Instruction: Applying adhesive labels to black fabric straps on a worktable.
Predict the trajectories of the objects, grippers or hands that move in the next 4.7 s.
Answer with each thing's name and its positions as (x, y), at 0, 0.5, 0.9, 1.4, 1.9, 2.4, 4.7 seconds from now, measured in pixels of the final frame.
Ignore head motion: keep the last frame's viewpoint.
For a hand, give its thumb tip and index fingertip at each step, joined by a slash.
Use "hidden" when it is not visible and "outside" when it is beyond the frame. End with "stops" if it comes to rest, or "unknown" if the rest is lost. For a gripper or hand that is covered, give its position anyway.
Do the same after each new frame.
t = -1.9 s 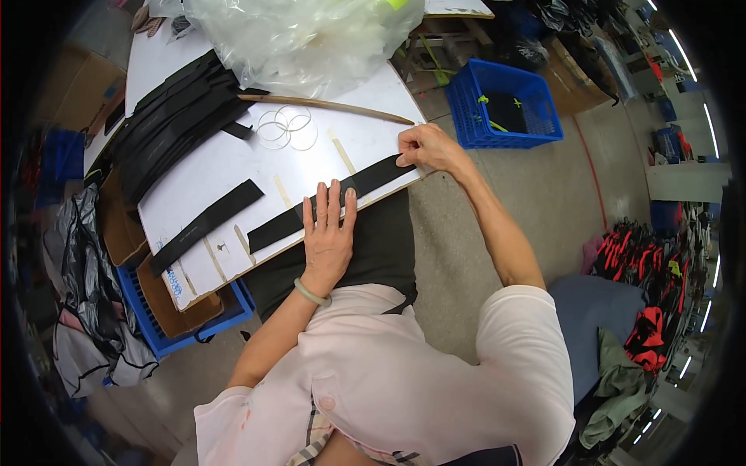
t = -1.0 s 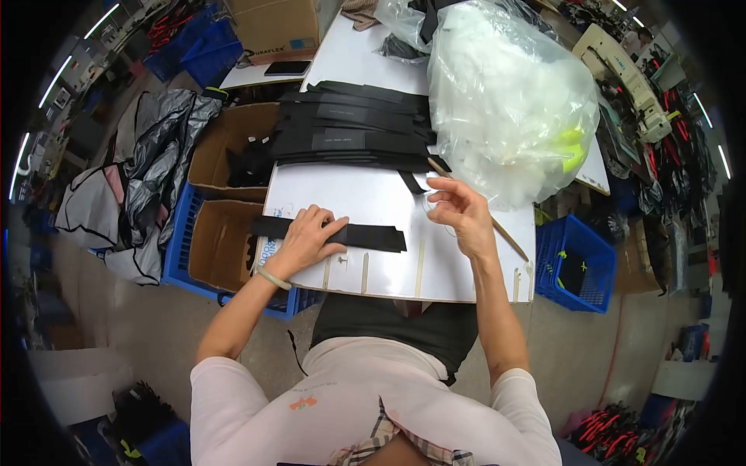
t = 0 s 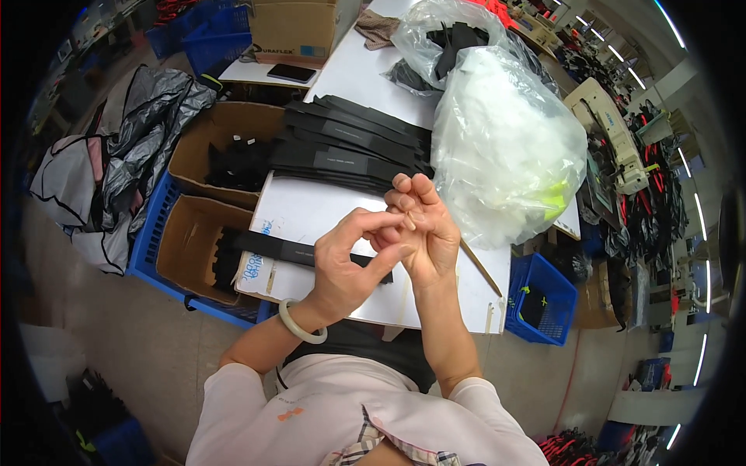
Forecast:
black fabric strap: (347, 163) (347, 163) (347, 163) (347, 163) (347, 163) (347, 163) (403, 239)
left hand: (405, 247)/(400, 222) (444, 303)/(432, 276) (446, 325)/(441, 301) (437, 326)/(440, 302) (438, 309)/(447, 276) (435, 305)/(444, 269) (420, 201)/(428, 228)
right hand: (417, 220)/(417, 177) (457, 288)/(481, 224) (459, 312)/(495, 252) (469, 307)/(509, 270) (472, 298)/(512, 266) (465, 303)/(511, 293) (423, 277)/(433, 268)

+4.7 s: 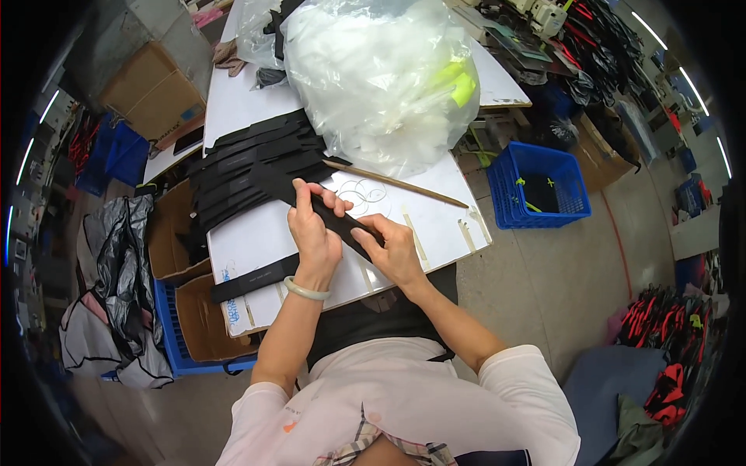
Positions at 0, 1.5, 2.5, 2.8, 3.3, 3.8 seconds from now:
black fabric strap: (326, 213) (337, 162) (356, 170) (354, 165) (356, 169) (351, 193)
left hand: (298, 177)/(323, 193) (347, 144)/(346, 141) (366, 150)/(348, 141) (365, 150)/(349, 140) (363, 147)/(348, 138) (377, 184)/(374, 189)
right hand: (354, 237)/(361, 223) (358, 121)/(360, 103) (380, 145)/(386, 145) (380, 143)/(386, 147) (401, 144)/(402, 139) (402, 197)/(400, 189)

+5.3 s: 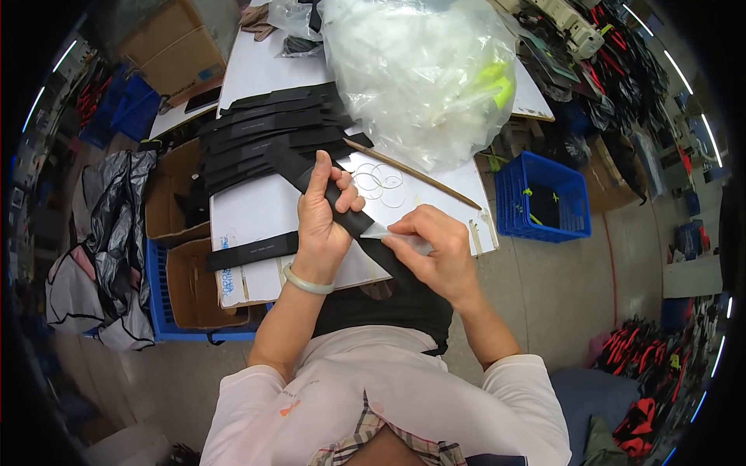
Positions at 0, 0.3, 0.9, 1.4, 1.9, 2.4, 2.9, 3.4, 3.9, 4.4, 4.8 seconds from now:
black fabric strap: (344, 213) (345, 211) (338, 208) (328, 208) (361, 186) (403, 268) (402, 250) stops
small translucent white label: (393, 235) (384, 240) (365, 231) hidden hidden hidden hidden hidden hidden hidden hidden
left hand: (316, 154)/(331, 176) (314, 160)/(332, 182) (299, 154)/(320, 179) (282, 154)/(306, 174) (347, 237)/(342, 211) (309, 242)/(310, 221) (377, 266)/(399, 254) (400, 272)/(414, 251) (408, 278)/(423, 252) unknown
right hand: (392, 242)/(401, 234) (377, 234)/(394, 232) (368, 235)/(371, 224) (360, 250)/(354, 222) (416, 225)/(421, 213) (420, 270)/(416, 249) (441, 267)/(439, 250) (447, 268)/(444, 253) stops

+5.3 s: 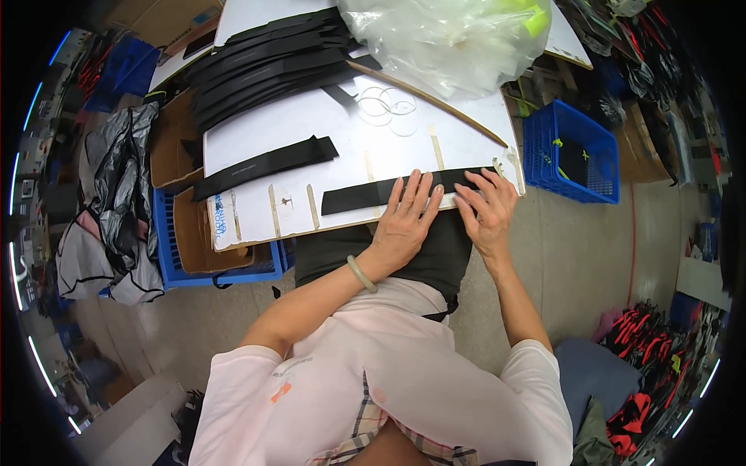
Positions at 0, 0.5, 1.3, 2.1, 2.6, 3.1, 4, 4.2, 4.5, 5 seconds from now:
black fabric strap: (409, 186) (412, 190) (409, 192) (269, 170) stops
black fabric strap: hidden hidden hidden (268, 79) (275, 100) (293, 122) (337, 121) (341, 123) (356, 112) (348, 129)
left hand: (421, 219)/(438, 188) (429, 219)/(442, 191) (427, 215)/(438, 188) (288, 183)/(290, 154) (273, 119)/(267, 103) (278, 161)/(270, 149) (336, 92)/(359, 102) (326, 83)/(351, 106) (341, 76)/(361, 97) (345, 81)/(357, 114)
right hand: (457, 199)/(458, 185) (349, 203)/(351, 194) (346, 170)/(345, 161) (289, 88)/(286, 74) (302, 85)/(305, 90) (291, 130)/(290, 117) (369, 145)/(372, 151) (375, 154)/(378, 144) (381, 153)/(393, 129) (419, 59)/(427, 62)

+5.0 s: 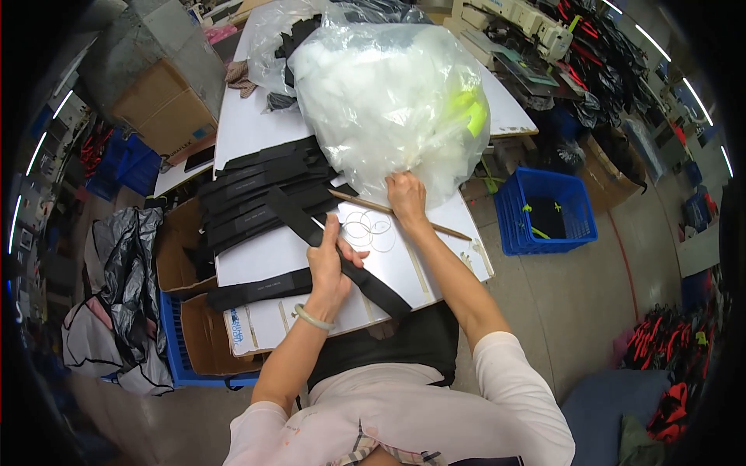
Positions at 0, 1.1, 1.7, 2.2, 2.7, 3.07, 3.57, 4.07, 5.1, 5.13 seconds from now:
black fabric strap: (338, 255) (331, 262) (354, 258) (346, 266) (331, 266) (335, 265) (323, 261) (320, 266) (313, 265) (312, 264)
small translucent white label: hidden hidden (383, 249) (375, 260) (364, 285) (371, 298) (353, 282) (353, 282) (334, 278) (332, 279)
left hand: (331, 215)/(344, 242) (332, 234)/(345, 262) (370, 247)/(380, 234) (374, 258)/(373, 256) (294, 214)/(314, 237) (301, 223)/(323, 243) (283, 216)/(305, 236) (275, 217)/(297, 237) stops
right hand: (386, 179)/(393, 179) (392, 180)/(396, 179) (400, 249)/(397, 247) (373, 275)/(382, 270) (369, 299)/(382, 292) (368, 289)/(384, 288) (365, 300)/(378, 294) (365, 291)/(381, 287) (340, 286)/(341, 276) (338, 285)/(338, 274)

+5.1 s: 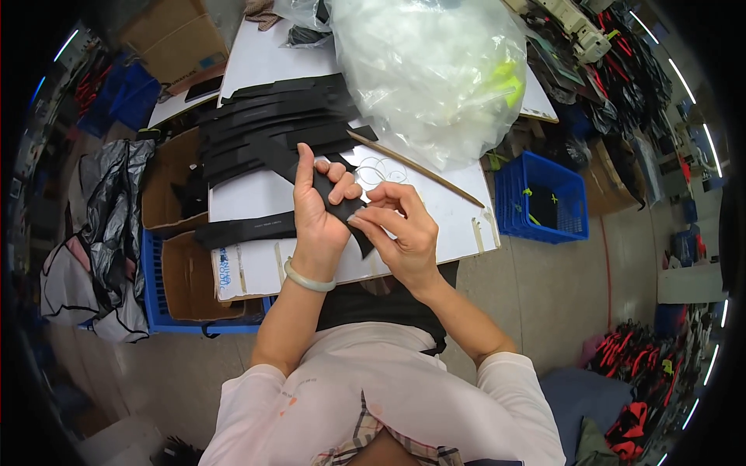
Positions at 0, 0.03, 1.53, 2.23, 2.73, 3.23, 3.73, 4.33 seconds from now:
black fabric strap: (333, 200) (332, 200) (398, 240) (402, 247) stops
left hand: (295, 144)/(316, 170) (296, 146)/(316, 171) (406, 289)/(407, 263) (404, 276)/(415, 247) (411, 274)/(421, 249) (412, 274)/(422, 248) (411, 280)/(418, 257) (413, 276)/(421, 249)
right hand: (360, 228)/(365, 216) (358, 226)/(362, 214) (425, 244)/(421, 234) (436, 265)/(436, 245) (436, 265)/(438, 248) (437, 264)/(439, 247) (383, 254)/(381, 245) (345, 261)/(352, 251)

